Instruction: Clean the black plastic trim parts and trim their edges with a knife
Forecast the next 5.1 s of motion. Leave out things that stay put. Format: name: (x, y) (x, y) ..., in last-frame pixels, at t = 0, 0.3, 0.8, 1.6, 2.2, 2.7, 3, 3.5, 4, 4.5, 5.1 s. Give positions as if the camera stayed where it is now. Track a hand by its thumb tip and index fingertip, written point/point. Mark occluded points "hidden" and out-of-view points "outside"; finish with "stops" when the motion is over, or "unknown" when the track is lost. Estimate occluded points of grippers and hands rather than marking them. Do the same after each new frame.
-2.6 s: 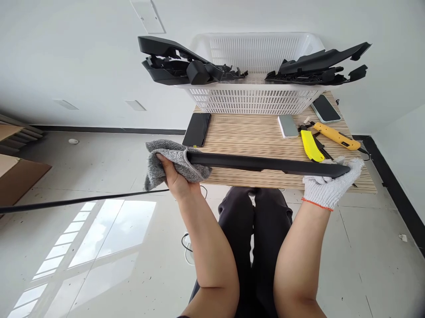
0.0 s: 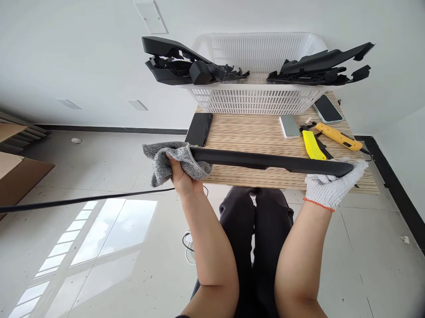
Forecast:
long black plastic trim strip: (260, 161) (260, 159) (259, 159) (259, 154) (259, 152) (259, 156) (257, 153) (256, 152) (259, 167) stops
grey cleaning cloth: (175, 159) (174, 162) (178, 160) (194, 156) (201, 154) (199, 157) (198, 154) (197, 153) (193, 163) stops
left hand: (165, 151)/(172, 146) (164, 152)/(171, 148) (169, 150)/(179, 140) (192, 147)/(201, 144) (200, 145)/(205, 141) (196, 150)/(202, 143) (196, 145)/(204, 141) (188, 143)/(204, 138) (184, 156)/(192, 150) (185, 157)/(188, 147) (186, 153)/(192, 148)
right hand: (367, 161)/(345, 163) (367, 160)/(343, 164) (367, 159)/(342, 160) (346, 150)/(332, 153) (335, 152)/(333, 159) (329, 155)/(321, 159) (329, 155)/(320, 159) (335, 154)/(324, 156) (353, 154)/(341, 167) (364, 152)/(341, 164) (361, 152)/(342, 162)

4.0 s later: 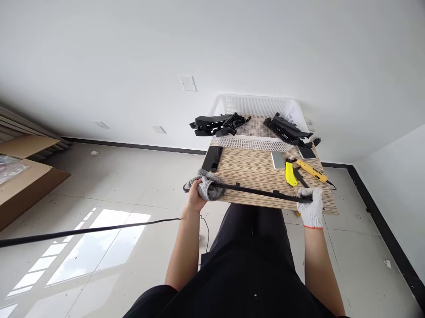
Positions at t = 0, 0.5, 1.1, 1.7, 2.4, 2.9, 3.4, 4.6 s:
left hand: (201, 179)/(207, 175) (201, 180)/(205, 173) (203, 177)/(208, 174) (199, 179)/(206, 176) (205, 181)/(209, 177) (191, 176)/(206, 170) (185, 183)/(204, 170) (206, 178)/(205, 182)

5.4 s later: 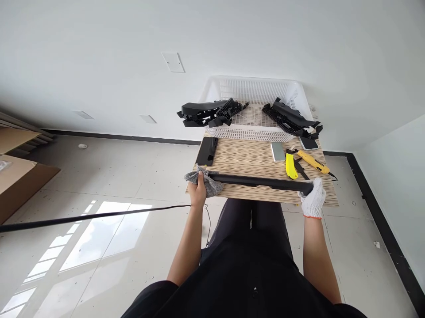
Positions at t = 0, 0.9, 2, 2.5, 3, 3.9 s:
grey cleaning cloth: (205, 181) (205, 179) (195, 182) (188, 178) (164, 182) hidden
left hand: (200, 173)/(204, 178) (196, 171)/(200, 171) (195, 178)/(193, 179) (188, 174)/(188, 179) (143, 183)/(142, 175) unknown
right hand: (318, 176)/(306, 182) (314, 177)/(304, 182) (316, 178)/(309, 182) (297, 184)/(302, 192) stops

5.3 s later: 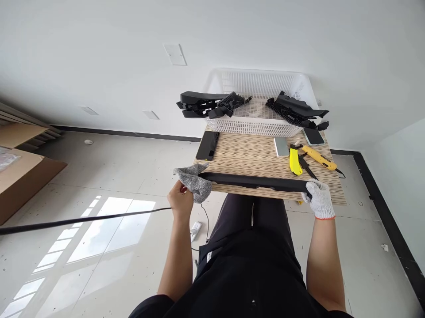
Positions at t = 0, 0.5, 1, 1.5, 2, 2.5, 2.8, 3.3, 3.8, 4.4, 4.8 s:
grey cleaning cloth: (194, 181) (195, 186) (203, 187) (207, 187) (207, 186) (203, 184) (200, 183) (198, 183) (200, 185) (197, 184) (201, 186)
left hand: (194, 185)/(193, 181) (193, 185)/(187, 184) (196, 180)/(193, 178) (203, 178)/(201, 177) (201, 178)/(196, 176) (194, 177)/(197, 179) (193, 178)/(193, 179) (192, 178)/(195, 182) (196, 179)/(195, 181) (193, 178)/(193, 186) (199, 181)/(199, 184)

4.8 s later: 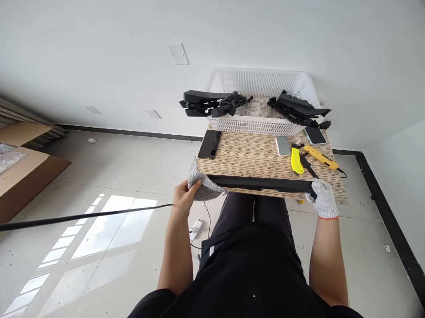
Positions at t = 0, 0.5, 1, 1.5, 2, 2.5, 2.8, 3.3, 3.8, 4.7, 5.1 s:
long black plastic trim strip: (256, 183) (257, 182) (257, 183) (257, 184) (258, 183) (258, 183) (258, 185) (259, 187) (251, 206) (225, 269) (247, 264)
grey cleaning cloth: (203, 184) (199, 182) (197, 184) (193, 185) (197, 185) (196, 187) (196, 190) (199, 196) (189, 213) (252, 292) (216, 234)
left hand: (201, 179)/(201, 182) (197, 176)/(198, 180) (195, 181)/(190, 180) (188, 178)/(184, 176) (199, 183)/(194, 180) (194, 182)/(189, 191) (196, 183)/(190, 190) (198, 189)/(194, 190) (182, 206)/(181, 203) outside/(279, 294) (235, 241)/(239, 212)

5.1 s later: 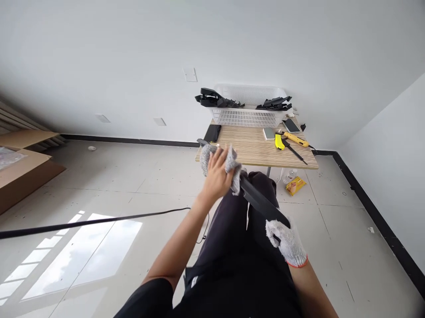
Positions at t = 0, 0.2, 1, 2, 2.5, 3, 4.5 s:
long black plastic trim strip: (244, 185) (237, 151) (246, 138) (243, 134) (245, 126) (230, 133) (249, 144)
grey cleaning cloth: (222, 166) (248, 165) (247, 149) (245, 154) (248, 156) (239, 156) (249, 154)
left hand: (236, 168)/(238, 152) (257, 175)/(262, 158) (245, 140)/(248, 146) (243, 147)/(240, 149) (243, 149)/(241, 153) (230, 146)/(236, 150) (251, 154)/(250, 154)
right hand: (265, 218)/(270, 230) (264, 194)/(268, 207) (255, 175)/(253, 183) (238, 180)/(239, 185) (237, 183)/(238, 187) (235, 186)/(237, 189) unknown

